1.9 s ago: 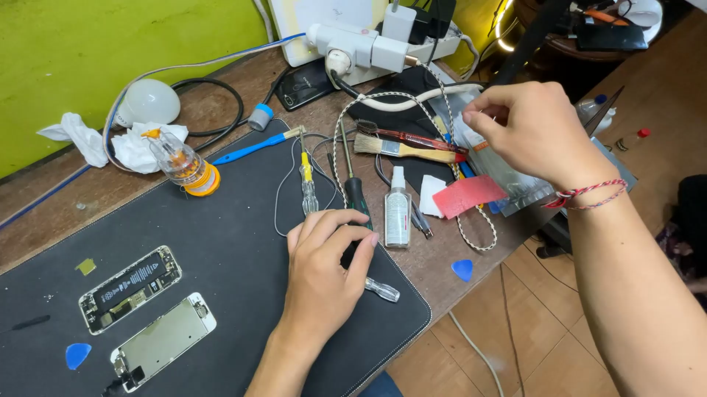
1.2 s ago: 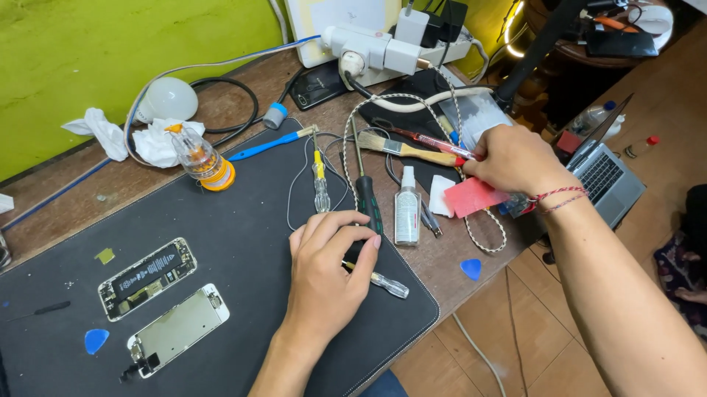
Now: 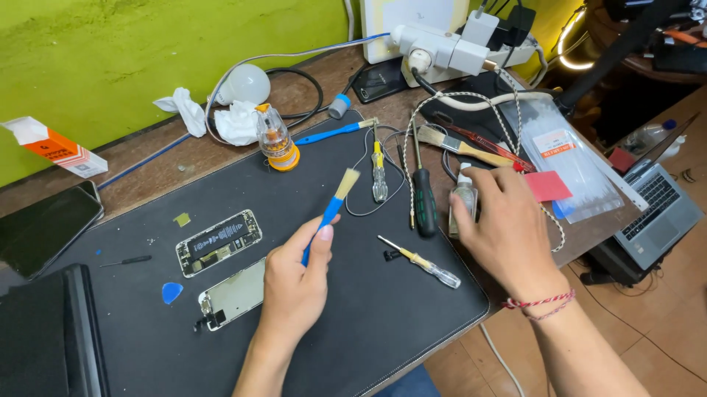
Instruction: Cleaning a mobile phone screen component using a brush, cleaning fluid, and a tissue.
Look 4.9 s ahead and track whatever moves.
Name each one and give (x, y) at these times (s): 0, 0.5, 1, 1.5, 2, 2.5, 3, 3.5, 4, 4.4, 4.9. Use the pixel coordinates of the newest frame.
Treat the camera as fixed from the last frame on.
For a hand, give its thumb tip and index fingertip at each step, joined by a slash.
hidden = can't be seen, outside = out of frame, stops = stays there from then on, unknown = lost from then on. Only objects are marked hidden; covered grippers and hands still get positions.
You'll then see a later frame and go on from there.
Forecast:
blue-handled brush: (328, 216) (297, 286) (300, 294) (314, 292) (315, 291) (314, 285) (315, 287) (307, 282) (306, 282) (295, 283) (254, 195)
small clear spray bottle: (464, 201) (491, 170) (386, 279) (397, 265) (398, 267) (403, 264) (404, 265) (477, 190) (466, 168) (469, 173) (469, 173)
left hand: (324, 230)/(341, 221) (291, 306)/(300, 301) (292, 309)/(302, 306) (307, 306)/(317, 303) (307, 306)/(317, 305) (304, 302)/(309, 281) (305, 302)/(311, 284) (298, 301)/(304, 292) (293, 305)/(302, 296) (286, 305)/(289, 288) (224, 313)/(188, 291)
right hand: (455, 199)/(465, 175) (484, 192)/(495, 134) (372, 288)/(350, 242) (398, 282)/(375, 242) (393, 280)/(377, 242) (400, 280)/(381, 240) (399, 279)/(382, 240) (448, 192)/(468, 157) (437, 178)/(453, 145) (354, 279)/(341, 255) (245, 200)/(242, 198)

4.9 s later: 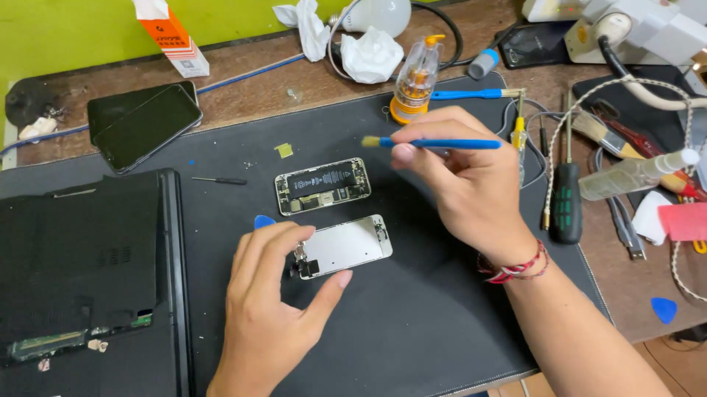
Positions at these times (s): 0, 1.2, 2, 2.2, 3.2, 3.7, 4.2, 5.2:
blue-handled brush: (433, 143) (364, 214) (367, 221) (395, 199) (384, 206) (410, 179) (400, 193) (403, 189)
left hand: (342, 268)/(311, 234) (325, 274)/(303, 231) (330, 279)/(302, 230) (330, 279)/(302, 230) (331, 279)/(303, 230) (330, 279)/(302, 231) (330, 280)/(302, 232) (323, 274)/(299, 230)
right hand: (399, 147)/(397, 144) (346, 226)/(344, 224) (349, 235)/(351, 238) (372, 216)/(374, 220) (363, 223)/(369, 228) (389, 197)/(393, 203) (379, 214)/(385, 222) (385, 206)/(393, 210)

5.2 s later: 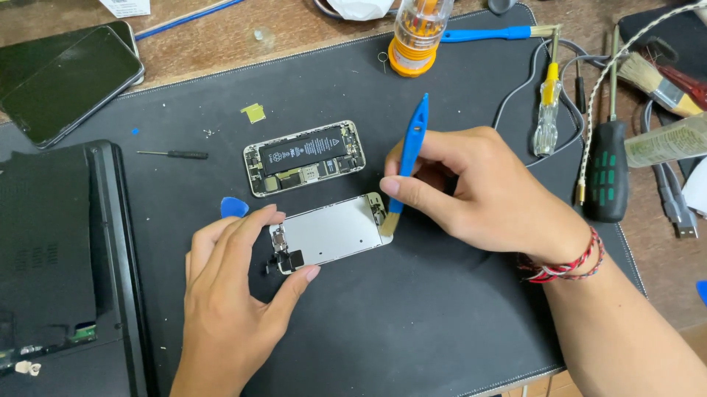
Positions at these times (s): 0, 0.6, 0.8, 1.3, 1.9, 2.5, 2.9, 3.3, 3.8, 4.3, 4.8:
blue-handled brush: (408, 161) (416, 154) (446, 109) (435, 108) (437, 113) (430, 113) (427, 119) (453, 106) (465, 100) (460, 101) (458, 104)
crumpled white tissue: (360, 9) (360, 9) (360, 9) (360, 9) (360, 9) outside (329, 31) (307, 152) (300, 149) (346, 167) (346, 168)
left hand: (310, 268)/(278, 215) (310, 268)/(280, 217) (310, 269)/(280, 218) (300, 162)/(308, 148) outside outside outside (293, 142)/(259, 88) (331, 212)/(337, 206) (384, 268)/(386, 251) (387, 247)/(381, 255)
right hand: (385, 185)/(395, 189) (392, 176)/(405, 188) (416, 120)/(417, 126) (421, 98)/(414, 120) (426, 97)/(417, 123) (416, 105)/(407, 124) (413, 108)/(407, 124) (445, 88)/(436, 121) (458, 79)/(456, 122) (453, 82)/(451, 123) (450, 82)/(450, 126)

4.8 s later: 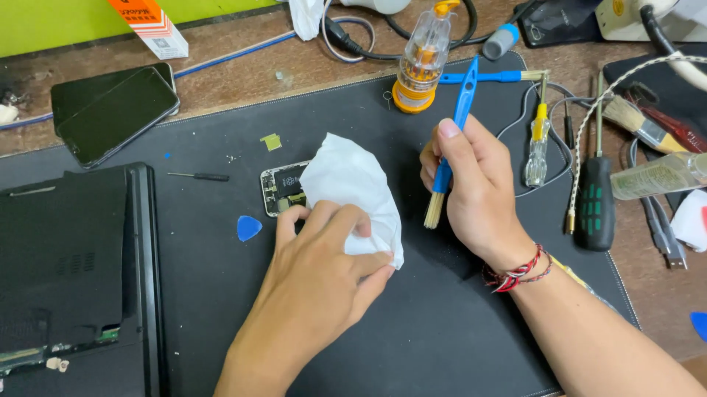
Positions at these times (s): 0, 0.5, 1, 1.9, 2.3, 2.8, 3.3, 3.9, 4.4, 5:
blue-handled brush: (453, 141) (399, 183) (396, 191) (447, 142) (416, 163) (444, 150) (384, 195) stops
crumpled white tissue: (353, 193) (353, 195) (353, 198) (332, 195) (288, 185) (318, 184) (320, 184) (324, 185) (327, 178) (344, 189)
left hand: (388, 267)/(382, 274) (380, 271)/(366, 241) (370, 277)/(365, 239) (324, 208)/(324, 214) (269, 184)/(279, 180) (360, 250)/(363, 253) (363, 243)/(355, 252) (368, 254)/(366, 217) (361, 229)/(353, 238) (369, 246)/(358, 254)
right hand: (446, 123)/(446, 160) (382, 256)/(410, 217) (385, 246)/(409, 220) (443, 129)/(439, 169) (400, 163)/(399, 182) (431, 132)/(436, 168) (378, 267)/(404, 224) (382, 263)/(401, 225) stops

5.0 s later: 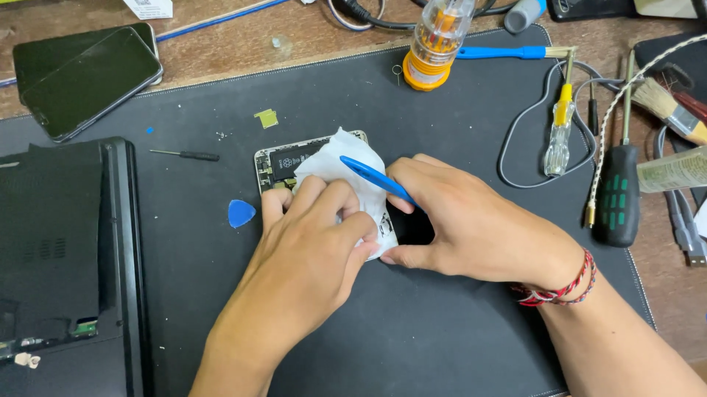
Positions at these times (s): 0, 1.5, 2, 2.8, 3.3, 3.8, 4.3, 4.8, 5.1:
blue-handled brush: (390, 185) (392, 183) (392, 184) (414, 149) stops
crumpled white tissue: (347, 176) (349, 162) (347, 172) (335, 171) (345, 172) (349, 169) (347, 172) (335, 205) (344, 198)
left hand: (372, 239)/(360, 248) (364, 206)/(353, 214) (362, 224)/(345, 241) (329, 224)/(317, 239) (355, 212)/(342, 233) (353, 202)/(351, 221) (353, 216)/(342, 245) (324, 252)/(316, 275) (346, 246)/(332, 264)
right hand: (386, 257)/(412, 220) (386, 261)/(413, 218) (384, 259)/(411, 218) (418, 174)/(450, 129) (382, 268)/(382, 214) (380, 266)/(389, 219) (379, 265)/(387, 218) (378, 264)/(374, 212) (379, 264)/(379, 216)

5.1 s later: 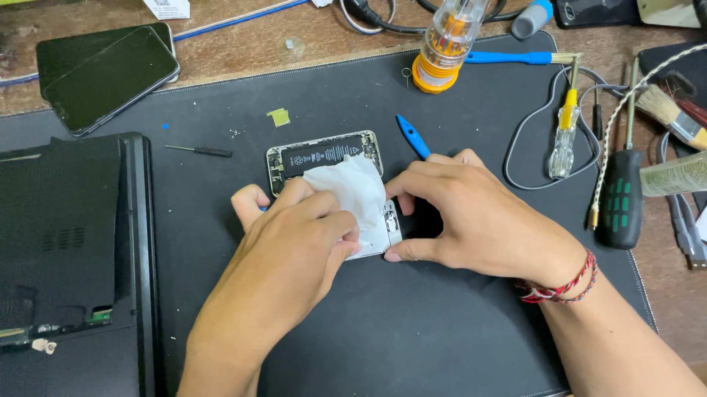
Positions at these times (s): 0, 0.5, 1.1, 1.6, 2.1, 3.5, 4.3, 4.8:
crumpled white tissue: (352, 196) (353, 189) (329, 168) (333, 193) (375, 227) (406, 194) (386, 224) (392, 219)
left hand: (353, 243)/(339, 260) (360, 241)/(345, 254) (339, 221)/(330, 240) (315, 174)/(311, 181) (352, 186)/(329, 173) (351, 184)/(334, 153) (350, 198)/(356, 175) (319, 194)/(345, 195)
right hand: (385, 261)/(387, 214) (387, 213)/(401, 217) (428, 162)/(401, 142) (379, 202)/(385, 143) (368, 285)/(363, 153) (434, 134)/(447, 147) (462, 203)/(522, 59) (442, 180)/(422, 206)

